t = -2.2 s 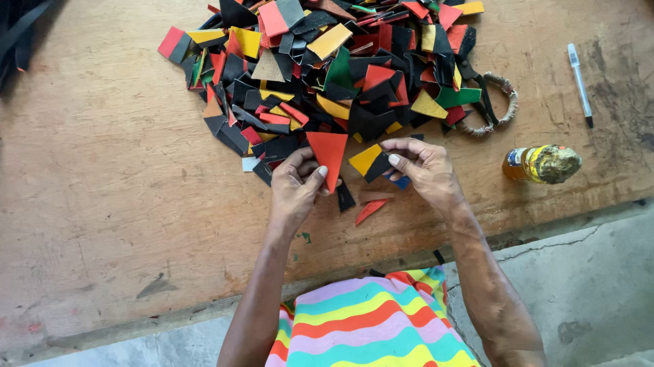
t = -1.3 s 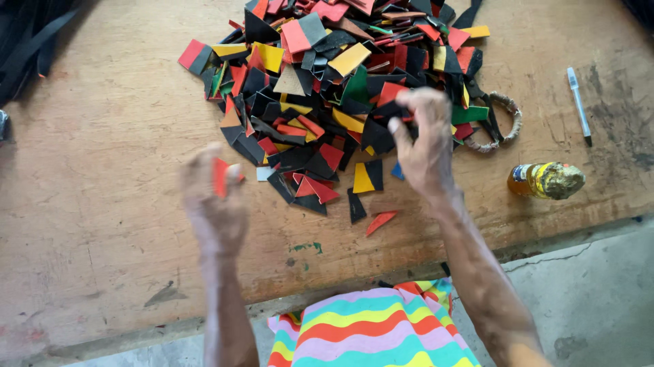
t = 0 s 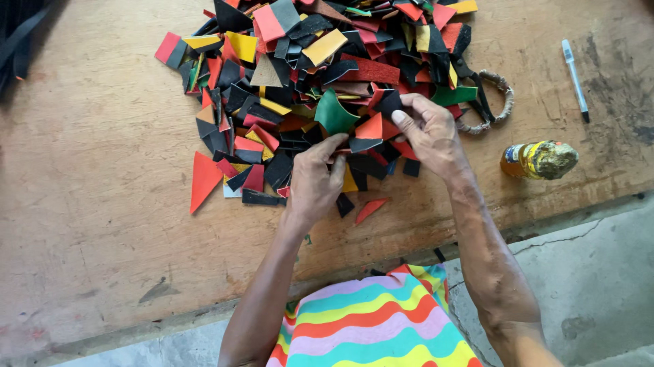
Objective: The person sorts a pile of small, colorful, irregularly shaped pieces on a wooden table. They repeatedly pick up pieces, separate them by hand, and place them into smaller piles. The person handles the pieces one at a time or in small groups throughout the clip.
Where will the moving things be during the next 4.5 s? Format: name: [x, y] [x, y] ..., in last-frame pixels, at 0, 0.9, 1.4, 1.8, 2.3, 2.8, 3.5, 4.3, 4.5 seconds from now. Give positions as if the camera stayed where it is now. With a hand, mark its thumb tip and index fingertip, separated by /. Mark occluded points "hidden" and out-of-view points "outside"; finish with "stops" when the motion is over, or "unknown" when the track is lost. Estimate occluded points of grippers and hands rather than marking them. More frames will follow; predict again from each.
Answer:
yellow wedge piece with black side: [354, 178] [354, 178] [354, 178] [354, 178] [343, 171] [284, 220] [311, 218] [289, 245] [289, 245]
small red and black piece: hidden [382, 106] [379, 146] [315, 173] [315, 209] hidden hidden hidden hidden
left hand: [343, 157]/[346, 134] [322, 167]/[327, 165] [327, 185]/[332, 158] [318, 173]/[310, 146] [316, 205]/[323, 185] [286, 219]/[288, 194] [307, 220]/[321, 195] [271, 169]/[265, 151] [276, 141]/[268, 118]
right hand: [387, 119]/[387, 103] [408, 114]/[403, 98] [392, 145]/[395, 141] [383, 147]/[377, 125] [351, 183]/[351, 170] [323, 229]/[319, 181] [319, 148]/[323, 117] [333, 212]/[311, 201] [313, 169]/[314, 135]

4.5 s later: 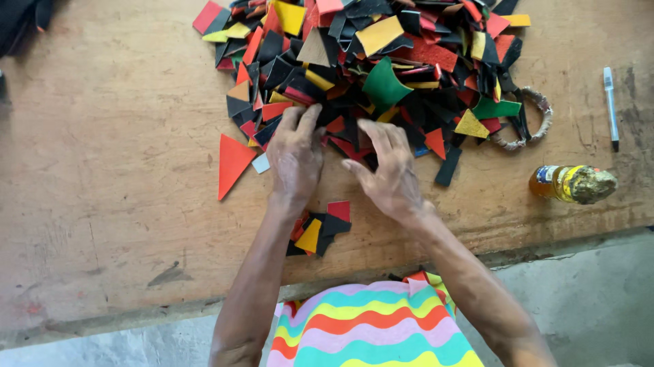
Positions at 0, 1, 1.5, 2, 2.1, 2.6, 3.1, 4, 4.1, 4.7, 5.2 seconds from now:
large red triangular piece: [233, 162] [240, 157] [181, 161] [159, 158] [154, 166] stops
yellow and black rectangular piece: hidden hidden hidden hidden hidden hidden [273, 156] [329, 134] [328, 143] [342, 209] [334, 212]
small gray rectangular piece: [261, 163] [269, 163] [221, 162] [221, 162] [221, 162] [221, 162] hidden hidden hidden hidden hidden
left hand: [317, 127]/[314, 103] [267, 173]/[225, 140] [201, 187]/[179, 169] [208, 186]/[192, 174] [211, 186]/[196, 174] [273, 180]/[253, 147] [239, 174]/[232, 157] [275, 173]/[273, 168] [287, 185]/[290, 178] [307, 194]/[303, 180] [268, 171]/[265, 150]
right hand: [350, 161]/[360, 126] [350, 162]/[347, 140] [316, 167]/[312, 131] [296, 127]/[294, 110] [299, 128]/[296, 109] [297, 139]/[295, 110] [298, 157]/[285, 144] [336, 139]/[331, 129] [343, 151]/[332, 145] [349, 218]/[325, 190] [334, 227]/[319, 182]

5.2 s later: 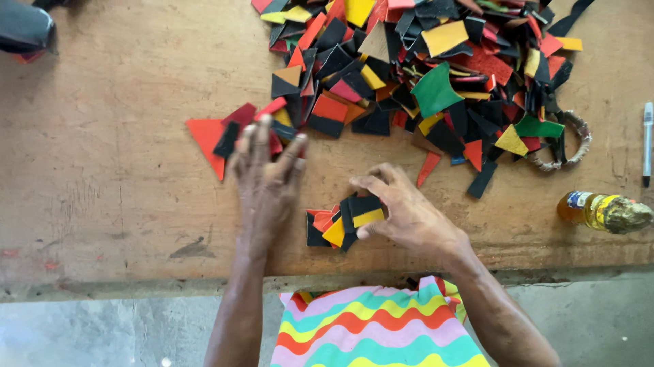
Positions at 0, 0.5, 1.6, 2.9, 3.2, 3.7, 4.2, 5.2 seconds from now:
orange four-sided piece: hidden hidden hidden [351, 157] [351, 157] [364, 162] [252, 115] [252, 115]
orange-red and black square piece: [328, 115] [332, 135] [350, 163] hidden hidden hidden hidden hidden
square piece with red and black triangles: hidden hidden [277, 124] [368, 198] [364, 206] [358, 208] [351, 220] [351, 220]
left hand: [302, 162]/[304, 141] [254, 98]/[249, 80] [323, 150]/[323, 144] [252, 147]/[249, 145] [299, 156]/[294, 146] [371, 227]/[369, 189] [351, 200]/[349, 173] [335, 99]/[328, 92]
right hand: [363, 227]/[356, 180] [339, 148]/[341, 123] [349, 168]/[354, 156] [372, 193]/[376, 184] [376, 171]/[375, 148] [370, 176]/[375, 150] [341, 143]/[338, 116] [347, 138]/[356, 109]

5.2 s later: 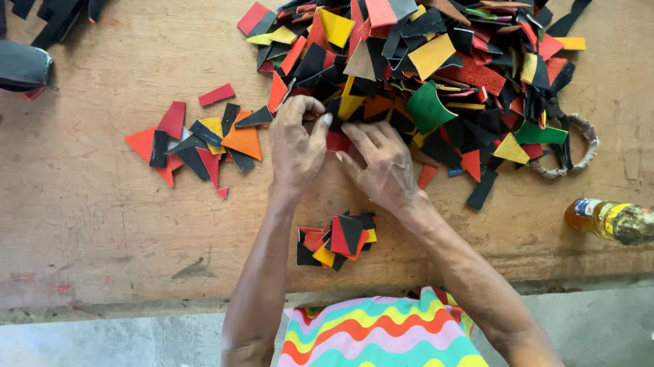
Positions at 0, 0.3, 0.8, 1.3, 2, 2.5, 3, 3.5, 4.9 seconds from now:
large curved green piece: [429, 107] [429, 107] [429, 107] [429, 107] [429, 107] [407, 119] [302, 149] [238, 132] [196, 37]
crimson and black rectangular piece: [338, 142] [362, 142] [387, 144] [390, 182] [352, 212] [326, 231] stops
left hand: [325, 115]/[317, 109] [318, 136]/[311, 130] [337, 126]/[321, 101] [351, 194]/[358, 188] [311, 238]/[297, 197] [336, 189]/[325, 159] [296, 153]/[292, 132] [245, 128]/[223, 110] [277, 136]/[258, 94]
right hand: [340, 154]/[347, 126] [377, 133]/[374, 132] [384, 148]/[388, 132] [390, 178]/[390, 167] [316, 255]/[312, 200] [427, 123]/[427, 118] [346, 104]/[336, 81] [335, 100]/[343, 86] [388, 148]/[389, 133]

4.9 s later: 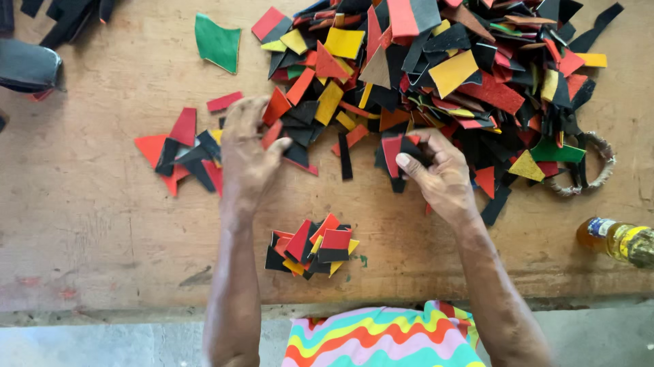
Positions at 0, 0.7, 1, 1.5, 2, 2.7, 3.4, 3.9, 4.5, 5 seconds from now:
left hand: [288, 143]/[271, 100] [263, 164]/[258, 129] [260, 157]/[265, 139] [220, 145]/[220, 113] [265, 137]/[277, 122] [313, 79]/[305, 48] [306, 131]/[304, 111] [286, 130]/[285, 115] [295, 90]/[294, 81] outside
right hand: [400, 158]/[401, 143] [351, 172]/[346, 142] [307, 169]/[288, 142] [354, 144]/[346, 125] [338, 127]/[314, 109] [332, 131]/[322, 89] [349, 139]/[350, 107] [363, 142]/[370, 127] [375, 144]/[374, 129] [397, 134]/[404, 107]

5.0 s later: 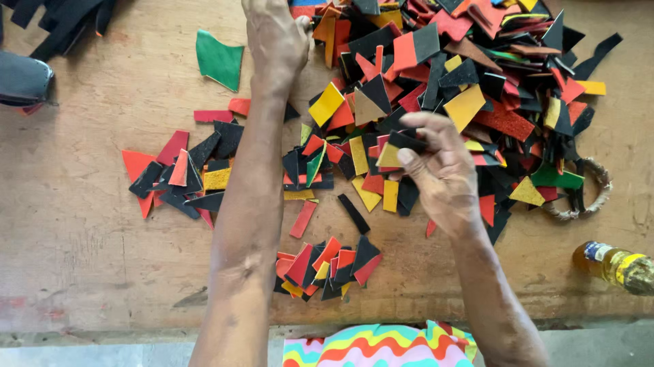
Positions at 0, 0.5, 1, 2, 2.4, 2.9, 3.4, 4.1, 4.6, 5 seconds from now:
red and blue piece: [306, 8] [330, 151] [355, 276] [317, 286] [317, 286] [317, 286] [317, 286] [317, 286] hidden hidden
left hand: [303, 8]/outside [304, 163]/[315, 155] [352, 268]/[345, 239] [309, 181]/[302, 156] [277, 163]/[261, 131] [303, 184]/[299, 165] [241, 170]/[260, 147] [284, 169]/[272, 145] [347, 229]/[354, 223] [343, 261]/[348, 231]
right hand: [403, 150]/[410, 124] [420, 184]/[419, 164] [380, 259]/[369, 225] [358, 189]/[363, 160] [393, 204]/[399, 169] [392, 208]/[396, 181] [405, 209]/[416, 180] [372, 195]/[370, 175] [399, 201]/[398, 180] [361, 213]/[362, 181]

